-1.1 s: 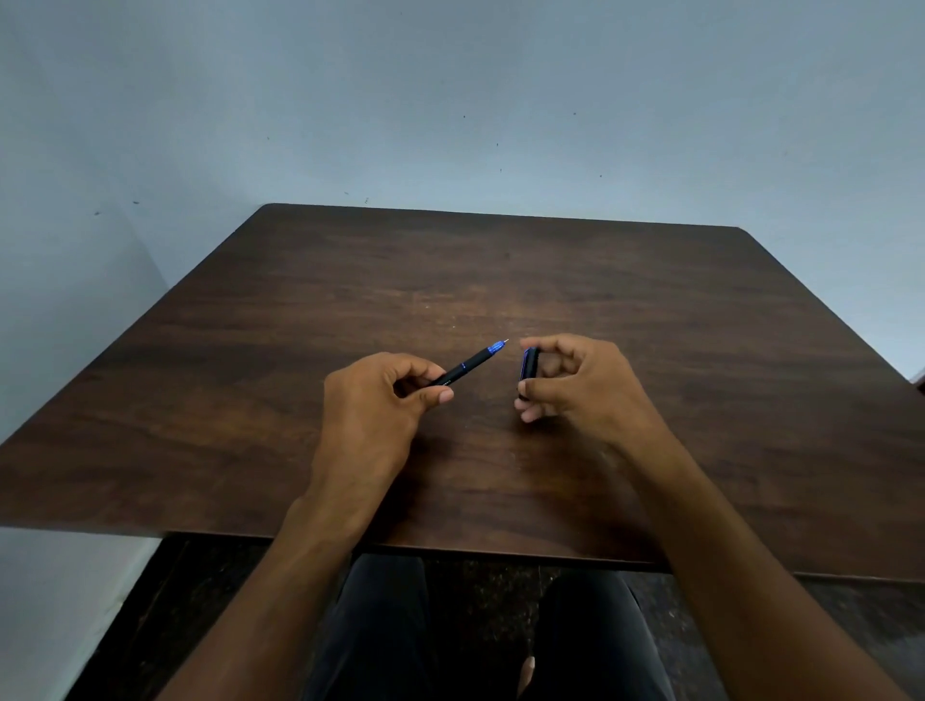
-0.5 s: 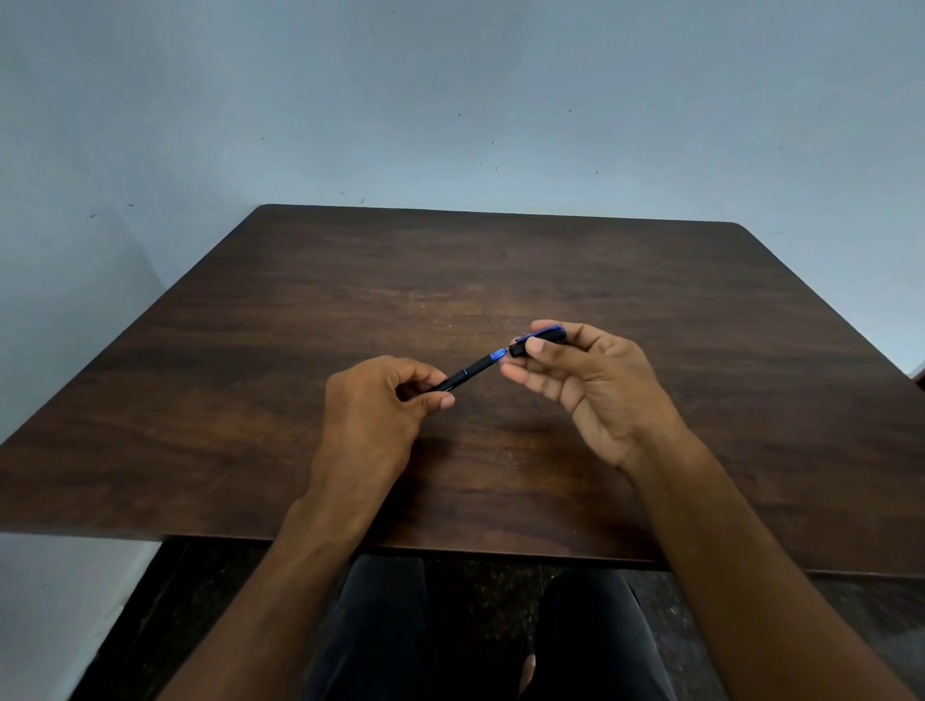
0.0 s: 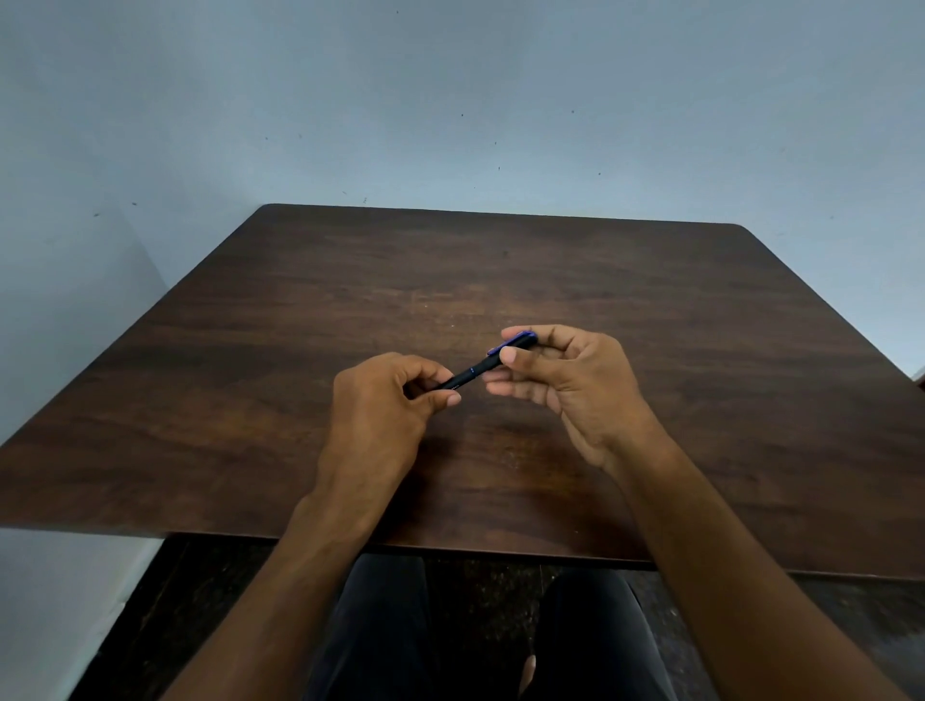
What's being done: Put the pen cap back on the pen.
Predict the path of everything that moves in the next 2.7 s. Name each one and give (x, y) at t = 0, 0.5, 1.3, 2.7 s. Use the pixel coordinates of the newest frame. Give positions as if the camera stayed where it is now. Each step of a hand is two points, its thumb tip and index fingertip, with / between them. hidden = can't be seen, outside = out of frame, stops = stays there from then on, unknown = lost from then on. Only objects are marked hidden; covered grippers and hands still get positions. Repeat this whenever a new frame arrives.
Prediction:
black pen with blue tip: (461, 377) (454, 381) (445, 380) (382, 443)
black and blue pen cap: (513, 347) (500, 352) (470, 342) (390, 386)
left hand: (457, 397)/(452, 375) (457, 392)/(455, 379) (455, 384)/(443, 372) (374, 388)/(370, 396)
right hand: (508, 354)/(505, 341) (501, 353)/(494, 349) (463, 355)/(465, 359) (380, 393)/(399, 402)

